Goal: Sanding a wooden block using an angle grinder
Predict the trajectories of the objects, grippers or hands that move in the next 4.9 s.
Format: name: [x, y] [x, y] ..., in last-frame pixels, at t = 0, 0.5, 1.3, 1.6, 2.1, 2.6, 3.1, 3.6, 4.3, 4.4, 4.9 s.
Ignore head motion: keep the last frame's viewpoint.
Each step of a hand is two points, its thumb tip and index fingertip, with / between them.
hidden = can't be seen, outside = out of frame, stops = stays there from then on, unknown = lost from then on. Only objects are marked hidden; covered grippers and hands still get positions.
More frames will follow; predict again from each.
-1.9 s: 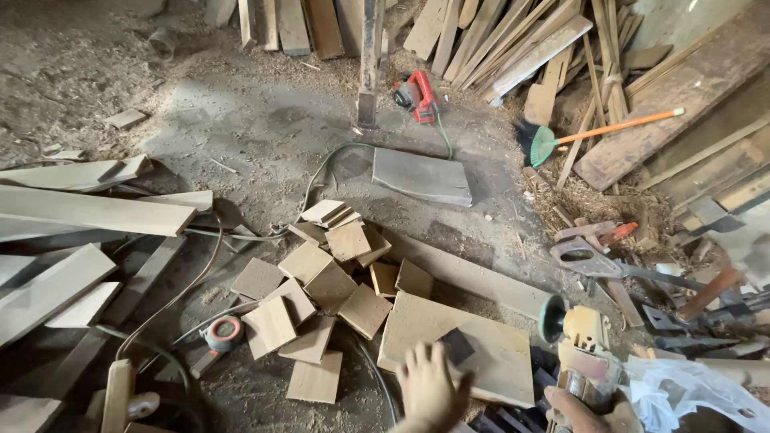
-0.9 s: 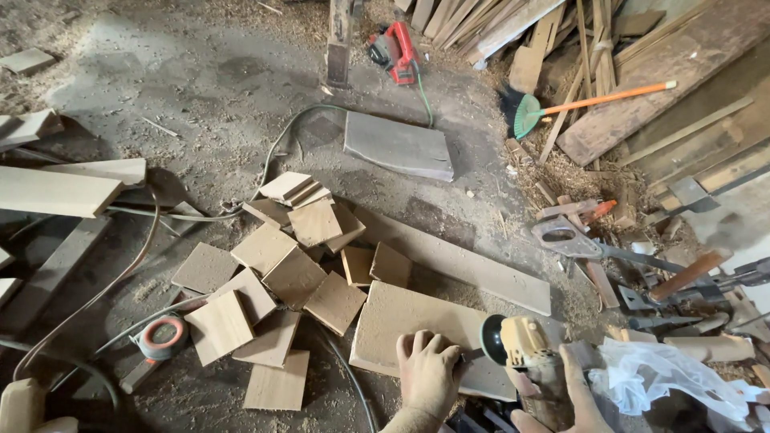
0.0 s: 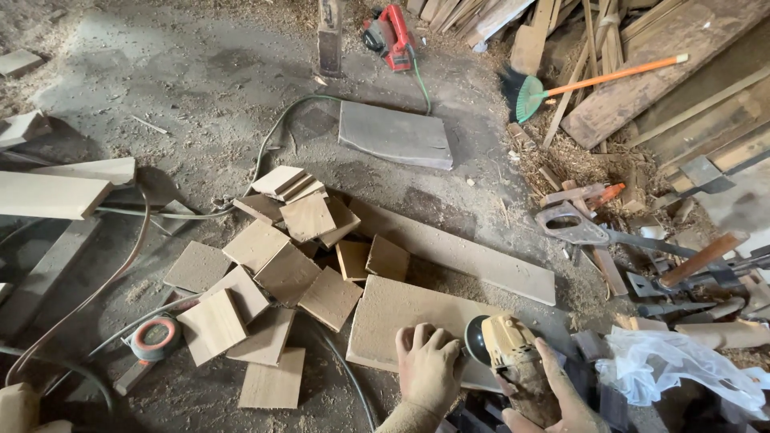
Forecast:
angle grinder: [521, 369] [544, 361] [523, 365] [551, 358] [559, 361] [527, 366] [522, 364] [526, 363] [555, 354] [554, 355] [542, 349]
small dark wooden block: [463, 354] [473, 349] [465, 352] [475, 348] [475, 344] [467, 346] [464, 346] [466, 346] [470, 333] [464, 327] [464, 324]
left hand: [469, 355]/[459, 348] [470, 353]/[460, 348] [467, 355]/[458, 348] [471, 355]/[460, 350] [463, 354]/[465, 341] [471, 351]/[462, 342] [465, 350]/[461, 340] [469, 348]/[459, 339] [464, 340]/[455, 330] [458, 340]/[452, 328] [465, 330]/[459, 319]
right hand: [506, 415]/[532, 341] [532, 408]/[565, 338] [516, 414]/[538, 341] [539, 402]/[575, 331] [544, 410]/[583, 341] [510, 411]/[546, 340] [510, 413]/[538, 339] [514, 413]/[551, 335] [538, 392]/[575, 323] [536, 393]/[576, 324] [529, 393]/[561, 316]

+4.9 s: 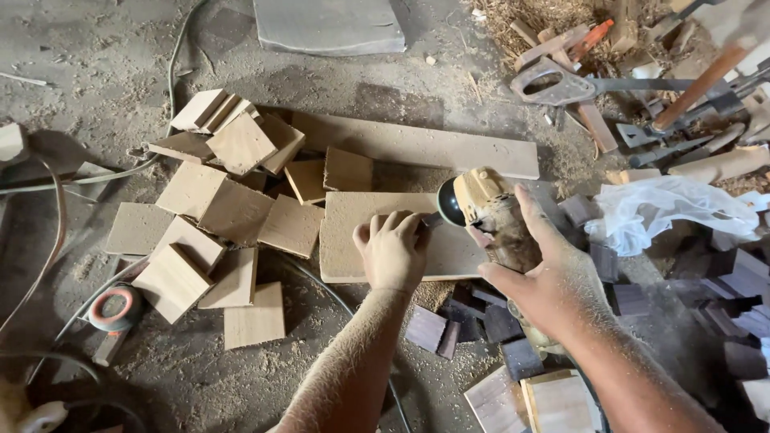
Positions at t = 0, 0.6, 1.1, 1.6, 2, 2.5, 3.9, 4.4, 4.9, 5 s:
angle grinder: [503, 229] [475, 230] [494, 219] [491, 219] [475, 224] [510, 213] [517, 223] [488, 239] [494, 236] [506, 231]
right hand: [493, 275]/[522, 189] [472, 277]/[488, 192] [480, 252]/[516, 171] [477, 255]/[511, 175] [464, 260]/[492, 180] [493, 252]/[537, 170] [502, 272]/[540, 184] [483, 287]/[501, 206] [483, 279]/[512, 198] [496, 273]/[526, 194]

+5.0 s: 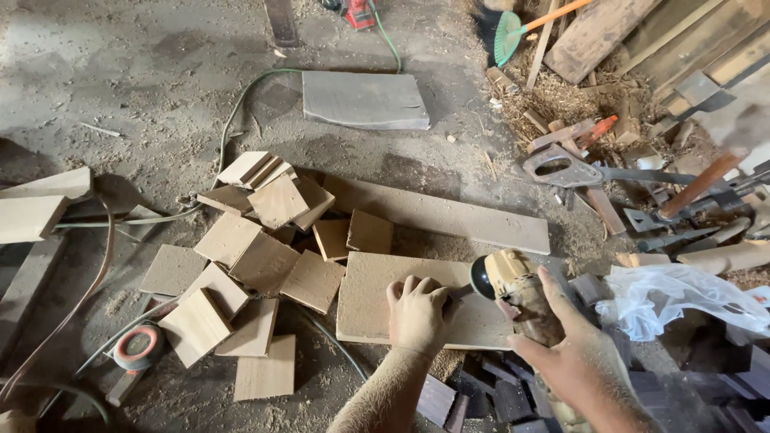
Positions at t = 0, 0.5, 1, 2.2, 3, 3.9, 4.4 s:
angle grinder: [527, 303] [550, 306] [504, 291] [477, 298] [489, 290] [540, 290] [524, 296]
left hand: [462, 300]/[453, 293] [454, 300]/[432, 268] [456, 341]/[449, 312] [456, 351]/[447, 307] [457, 351]/[450, 306] [478, 326]/[449, 273] [503, 363]/[472, 306]
right hand: [517, 344]/[545, 268] [533, 348]/[571, 277] [492, 330]/[523, 258] [471, 335]/[488, 267] [481, 321]/[507, 254] [523, 324]/[565, 261] [508, 331]/[547, 269]

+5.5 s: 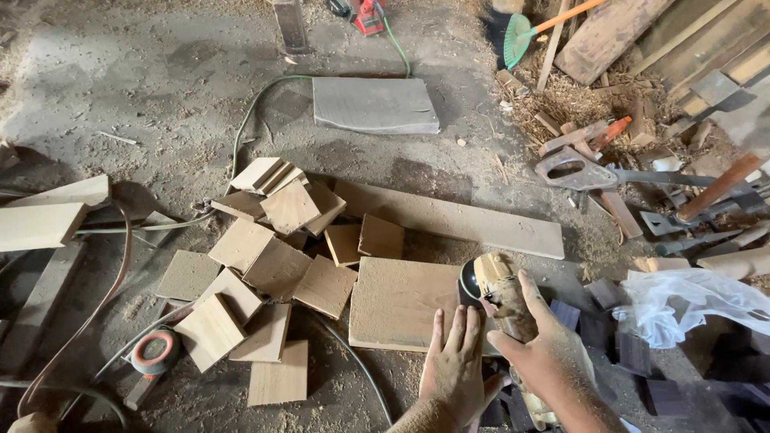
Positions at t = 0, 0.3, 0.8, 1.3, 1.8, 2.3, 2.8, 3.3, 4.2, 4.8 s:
angle grinder: [508, 304] [494, 301] [540, 298] [562, 295] [547, 293] [521, 306] [510, 305] [510, 304] [536, 300] [561, 297]
small dark wooden block: [470, 297] [469, 298] [474, 293] [482, 291] [476, 299] [474, 300] [470, 299] [469, 300] [475, 299] [493, 303]
left hand: [507, 377]/[479, 317] [506, 373]/[481, 317] [512, 369]/[477, 309] [456, 301]/[472, 270] [478, 336]/[473, 297] [500, 375]/[473, 315] [500, 375]/[470, 323] [500, 376]/[472, 316] [503, 376]/[474, 315] [486, 320]/[463, 289]
right hand: [497, 339]/[527, 273] [487, 338]/[514, 275] [523, 332]/[563, 266] [540, 327]/[592, 267] [527, 328]/[574, 264] [510, 345]/[539, 276] [500, 341]/[527, 275] [499, 337]/[531, 270] [523, 334]/[557, 265] [544, 331]/[588, 269]

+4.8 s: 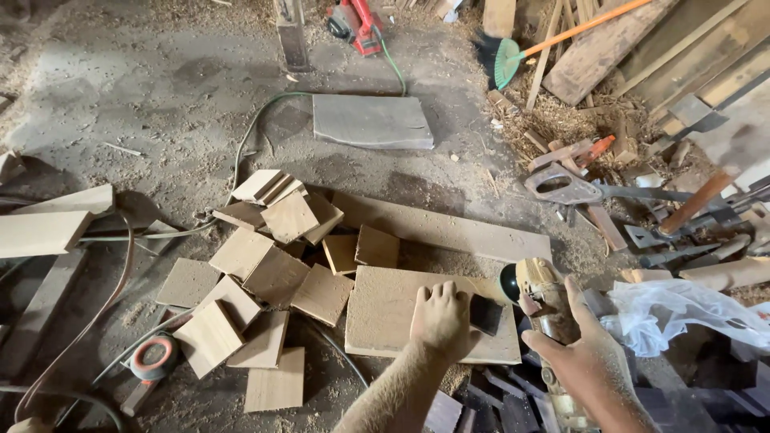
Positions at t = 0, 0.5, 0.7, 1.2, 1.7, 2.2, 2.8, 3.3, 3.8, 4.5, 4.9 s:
angle grinder: [547, 308] [544, 312] [532, 307] [512, 313] [503, 310] [512, 310] [502, 307] [505, 313] [508, 306] [573, 291] [569, 287]
small dark wooden block: [484, 314] [476, 304] [474, 303] [472, 305] [471, 304] [472, 303] [471, 306] [473, 307] [474, 306] [476, 300] [472, 312]
left hand: [477, 331]/[455, 300] [496, 351]/[460, 310] [505, 375]/[480, 320] [498, 377]/[472, 319] [496, 380]/[474, 319] [499, 383]/[472, 320] [496, 383]/[472, 320] [499, 381]/[473, 322] [498, 380]/[476, 325] [478, 319]/[470, 282] [467, 335]/[463, 294]
right hand: [532, 341]/[573, 280] [529, 343]/[571, 285] [518, 342]/[557, 283] [503, 350]/[535, 286] [493, 343]/[524, 281] [499, 343]/[535, 280] [491, 341]/[522, 275] [494, 348]/[525, 284] [497, 338]/[526, 275] [552, 317]/[597, 259] [551, 321]/[592, 261]

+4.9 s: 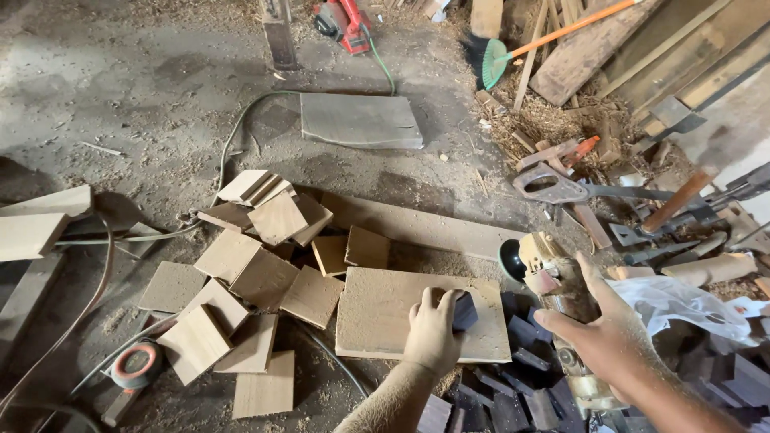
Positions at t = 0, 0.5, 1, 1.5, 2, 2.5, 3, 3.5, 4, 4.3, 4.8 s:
angle grinder: [559, 286] [553, 295] [541, 306] [574, 298] [627, 328] [637, 346] [625, 350] [613, 335] [552, 302] [524, 299] [513, 316]
small dark wooden block: [463, 312] [462, 309] [457, 311] [458, 318] [512, 393] hidden hidden hidden hidden hidden hidden
small purplish wooden block: [434, 415] [434, 415] [434, 415] [434, 415] [434, 415] [434, 415] [444, 383] [455, 350] [465, 312] [471, 305] [459, 315]
left hand: [459, 335]/[454, 293] [444, 329]/[463, 288] [452, 317]/[444, 294] [449, 310]/[455, 303] [509, 388]/[504, 371] outside/[548, 421] outside/[456, 377] [461, 347]/[459, 350] [457, 325]/[460, 305] [474, 315]/[462, 304] [469, 313]/[456, 303]
right hand: [542, 320]/[582, 261] [536, 330]/[575, 268] [522, 338]/[561, 280] [555, 328]/[602, 270] [621, 364]/[620, 312] [635, 398]/[651, 316] [621, 394]/[649, 324] [602, 368]/[613, 322] [537, 341]/[569, 275] [513, 341]/[542, 268] [509, 362]/[529, 290]

